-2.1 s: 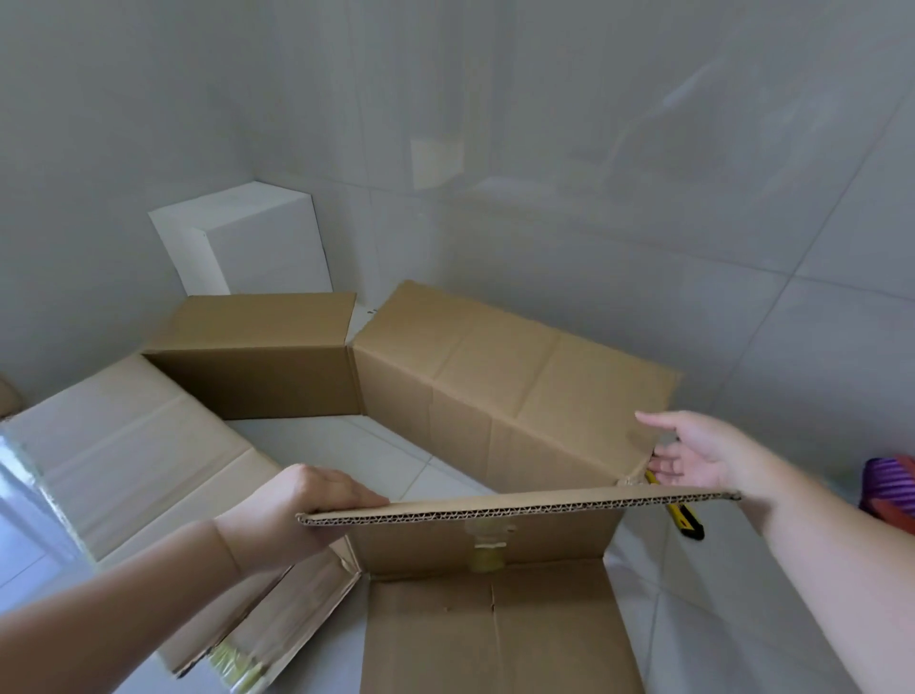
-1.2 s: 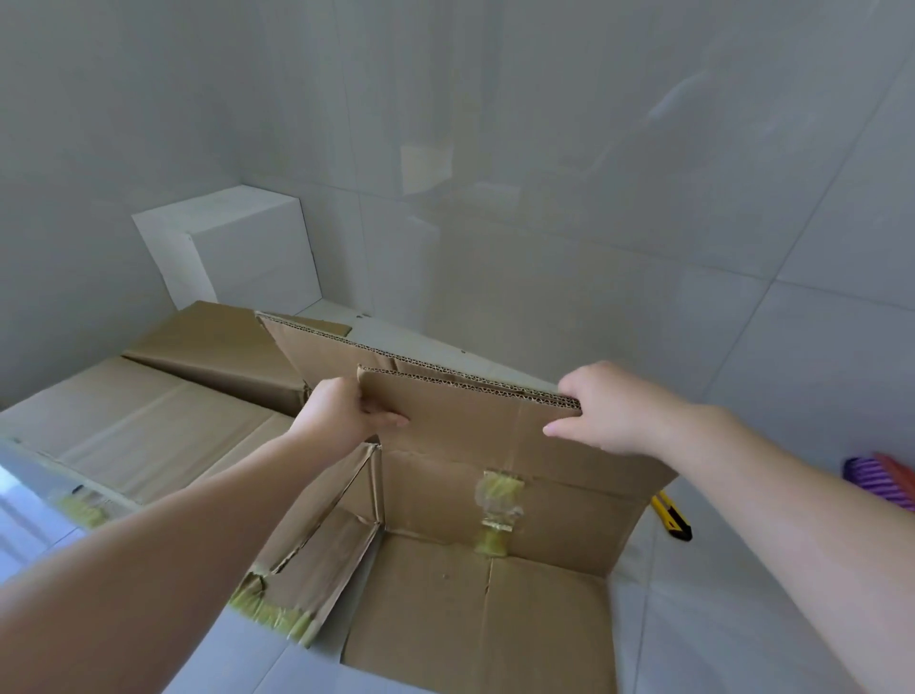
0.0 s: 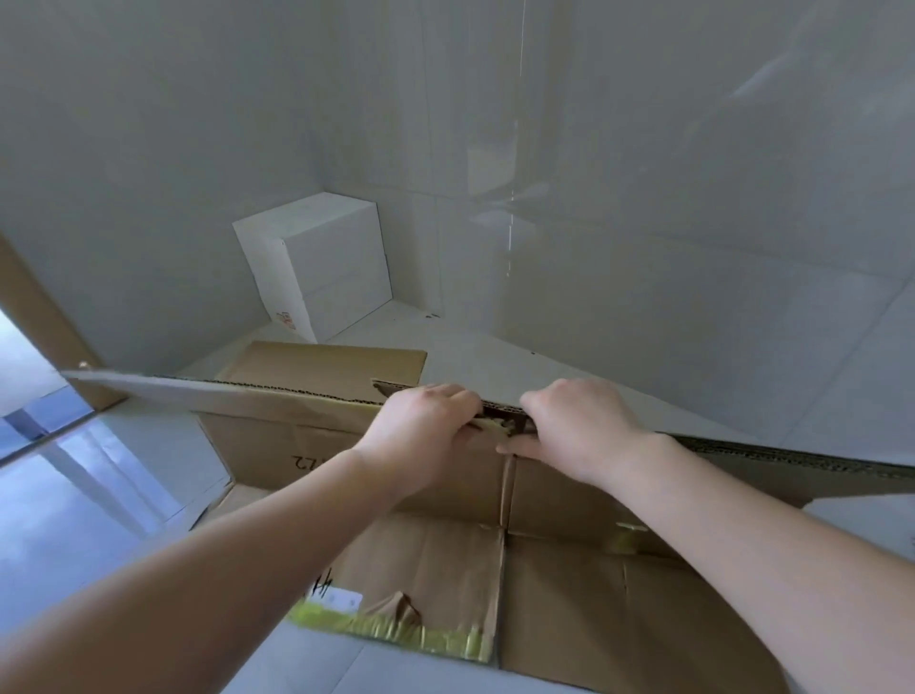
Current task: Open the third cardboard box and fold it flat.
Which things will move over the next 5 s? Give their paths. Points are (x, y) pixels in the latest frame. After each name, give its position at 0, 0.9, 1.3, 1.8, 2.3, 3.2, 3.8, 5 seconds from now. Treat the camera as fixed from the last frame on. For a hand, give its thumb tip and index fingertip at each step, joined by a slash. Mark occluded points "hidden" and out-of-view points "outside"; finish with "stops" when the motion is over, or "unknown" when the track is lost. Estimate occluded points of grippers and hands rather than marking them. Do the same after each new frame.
large brown cardboard box printed 中关村Z2: (479, 494) (486, 451) (474, 431) (471, 441) (492, 400) (419, 459) (344, 538) (426, 493)
left hand: (473, 426)/(461, 421) (402, 373)/(440, 392) (390, 384)/(394, 371) (456, 339)/(446, 368) (418, 268)/(435, 267) (341, 420)/(340, 412) (226, 547)/(267, 528) (420, 443)/(411, 419)
right hand: (490, 439)/(534, 420) (526, 414)/(576, 412) (533, 393)/(586, 393) (530, 405)/(576, 395) (582, 293)/(596, 291) (462, 481)/(477, 483) (328, 620)/(359, 609) (480, 512)/(513, 480)

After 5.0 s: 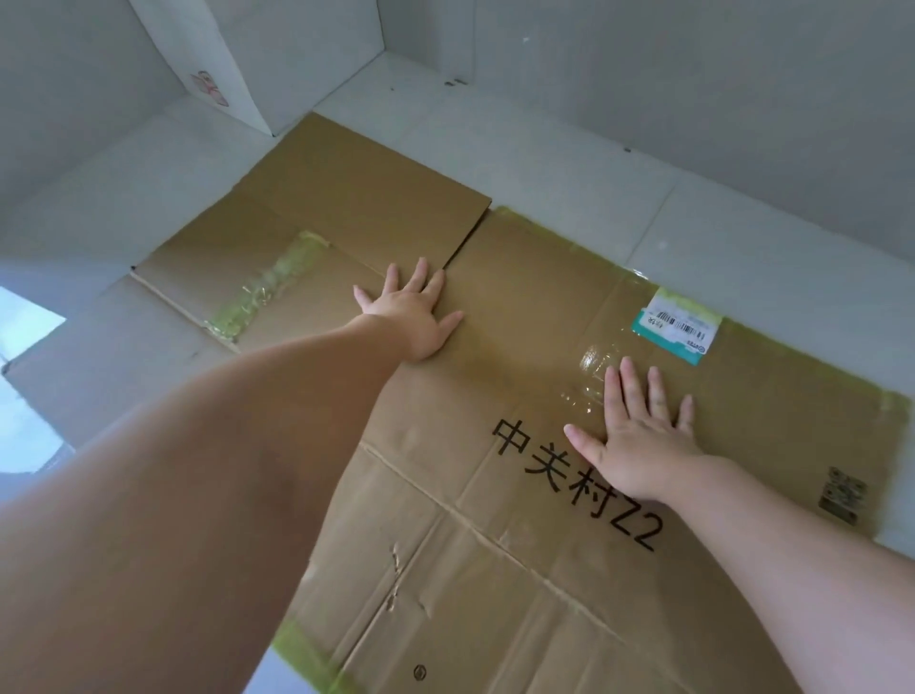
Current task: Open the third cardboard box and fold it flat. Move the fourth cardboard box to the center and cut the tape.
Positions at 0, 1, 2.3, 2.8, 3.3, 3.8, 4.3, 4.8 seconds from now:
large brown cardboard box printed 中关村Z2: (486, 401) (815, 415) stops
taped SF cardboard box with white labels: hidden hidden hidden hidden hidden (824, 467) (661, 431) (546, 358)
left hand: (461, 309)/(441, 267) outside outside unknown
right hand: (567, 422)/(612, 369) (352, 675)/(349, 566) outside unknown

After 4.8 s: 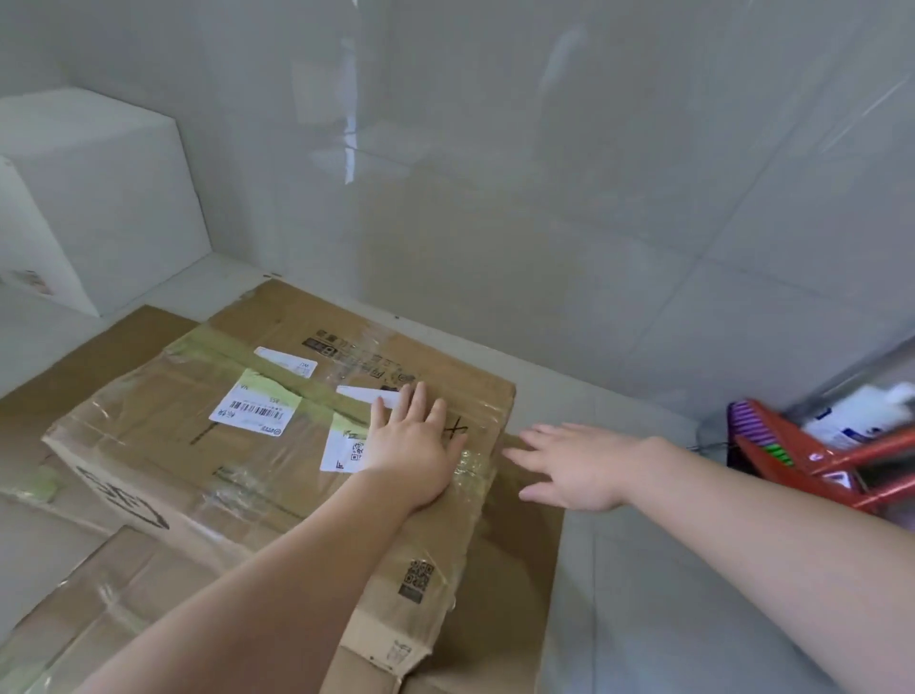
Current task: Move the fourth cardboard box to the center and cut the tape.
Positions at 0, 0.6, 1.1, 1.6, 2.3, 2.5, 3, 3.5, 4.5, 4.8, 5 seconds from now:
taped SF cardboard box with white labels: (293, 436) (393, 418) (405, 417) (394, 406) (410, 403) (410, 403) (414, 434) (420, 434) (399, 443) (393, 445) (387, 445)
yellow utility knife: (626, 451) (623, 443) (602, 441) (630, 401) (634, 334) (629, 344) (600, 451) (595, 459) (601, 544) (605, 557) (607, 565)
left hand: (463, 425)/(443, 391) (518, 378)/(506, 388) (514, 375)/(505, 392) (519, 365)/(511, 370) (570, 324)/(583, 342) (557, 326)/(561, 350) (481, 438)/(455, 393) (468, 443)/(448, 403) (447, 438)/(445, 401) (442, 433)/(444, 401) (437, 433)/(443, 400)
right hand: (516, 487)/(500, 442) (611, 471)/(610, 461) (596, 466)/(601, 459) (609, 427)/(601, 420) (595, 348)/(587, 372) (579, 372)/(572, 377) (566, 462)/(555, 464) (554, 467)/(542, 473) (547, 551)/(544, 574) (541, 561)/(538, 580) (545, 567)/(538, 586)

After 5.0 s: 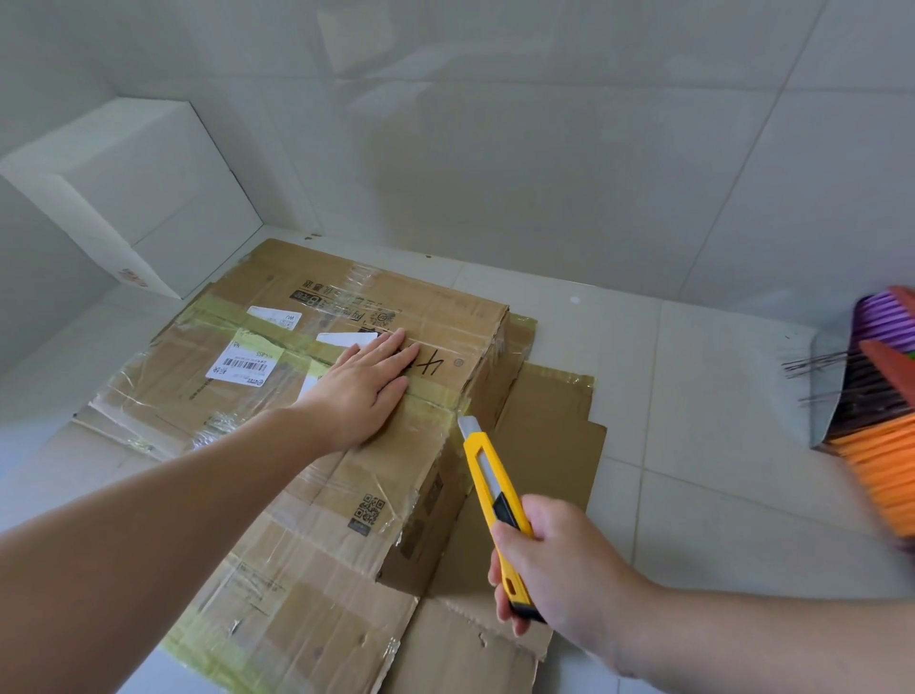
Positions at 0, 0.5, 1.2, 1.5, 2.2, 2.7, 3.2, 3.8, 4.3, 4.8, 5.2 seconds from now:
taped SF cardboard box with white labels: (307, 389) (305, 391) (321, 378) (323, 353) (329, 354) (326, 345) (329, 342) (326, 346) (349, 363) (284, 357) (303, 351)
yellow utility knife: (499, 515) (496, 556) (548, 461) (545, 432) (504, 443) (510, 389) (532, 327) (534, 290) (453, 308) (391, 318) (388, 280)
left hand: (404, 373)/(418, 337) (406, 372)/(419, 339) (430, 423)/(404, 445) (436, 368)/(416, 381) (441, 373)/(420, 379) (424, 381)/(390, 382) (451, 389)/(429, 390) (467, 376)/(448, 387) (219, 331)/(196, 333) (160, 358)/(129, 363) (155, 410)/(118, 423)
right hand: (491, 512)/(485, 531) (487, 563)/(486, 585) (564, 473)/(576, 482) (573, 454)/(562, 421) (539, 451)/(514, 417) (542, 391)/(518, 367) (557, 347)/(536, 305) (540, 306)/(561, 321) (455, 331)/(476, 353) (391, 337)/(416, 353) (396, 290)/(417, 301)

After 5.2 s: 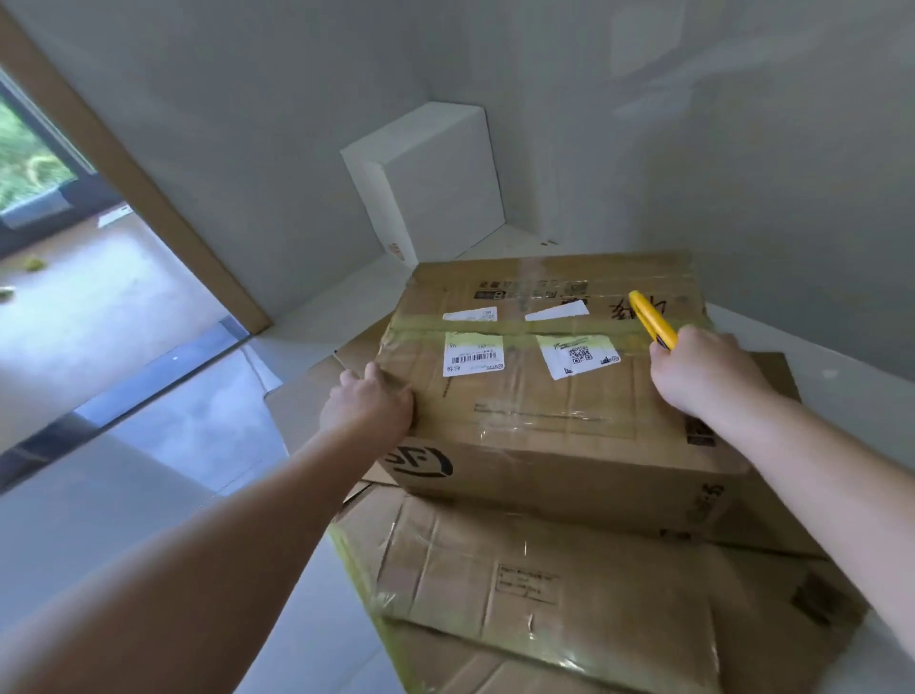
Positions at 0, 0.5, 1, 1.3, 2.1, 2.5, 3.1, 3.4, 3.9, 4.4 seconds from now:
taped SF cardboard box with white labels: (550, 379) (519, 408) (536, 412) (520, 410) (483, 359) (494, 361) stops
yellow utility knife: (655, 323) (635, 329) (601, 452) (582, 418) (636, 303) (660, 464) (647, 451) (589, 484) (575, 498) (582, 507)
left hand: (405, 383)/(376, 382) (394, 384)/(362, 370) (429, 300)/(412, 304) (408, 311)/(388, 315) (439, 401)/(412, 380) (493, 440)/(455, 435) (479, 431)/(457, 439) (482, 432)/(460, 438) (491, 429)/(468, 436) (493, 428)/(470, 433)
right hand: (662, 338)/(683, 355) (646, 350)/(677, 355) (579, 446)/(589, 491) (562, 395)/(559, 426) (625, 322)/(638, 364) (642, 458)/(642, 454) (650, 424)/(624, 442) (583, 450)/(568, 474) (572, 468)/(556, 503) (578, 482)/(563, 509)

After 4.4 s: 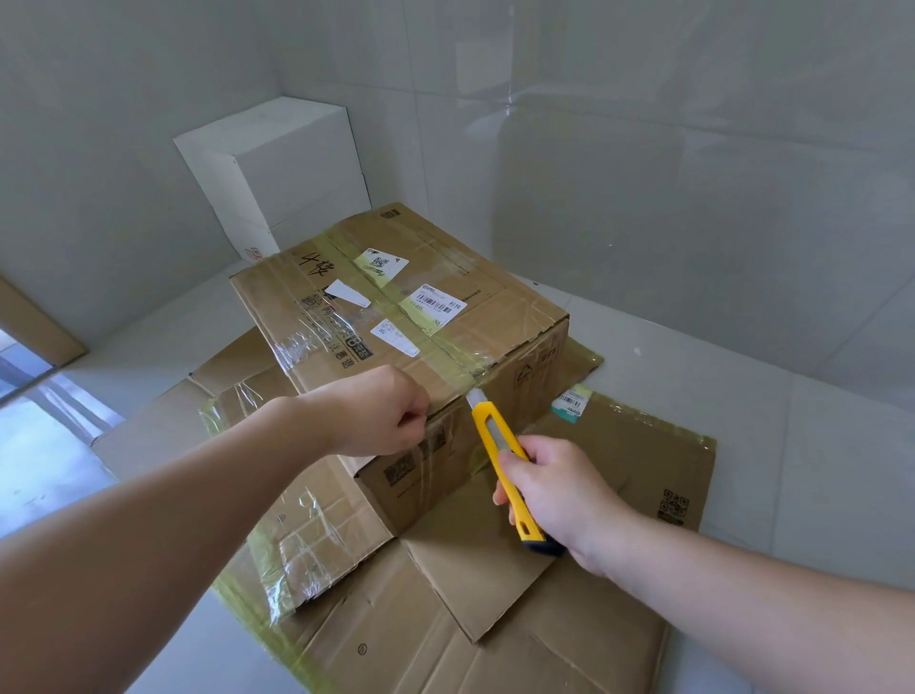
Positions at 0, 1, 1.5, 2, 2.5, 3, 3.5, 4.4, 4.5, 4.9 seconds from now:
taped SF cardboard box with white labels: (407, 343) (431, 400) (444, 415) (453, 410) (457, 425) (444, 417) (442, 409) (442, 402) (443, 406) (451, 402)
yellow utility knife: (508, 469) (593, 391) (520, 390) (448, 352) (387, 318) (365, 317) (368, 314) (379, 315) (381, 318) (401, 331)
left hand: (410, 415)/(388, 423) (494, 516)/(468, 509) (352, 337)/(345, 347) (295, 302)/(297, 308) (314, 306)/(323, 322) (313, 306)/(320, 328) (309, 308)/(316, 322) stops
right hand: (501, 447)/(490, 476) (592, 373)/(579, 397) (509, 378)/(504, 393) (448, 368)/(441, 345) (397, 324)/(397, 303) (377, 321)/(376, 299) (375, 314)/(369, 291) (387, 321)/(375, 303) (392, 320)/(383, 309) (412, 333)/(406, 325)

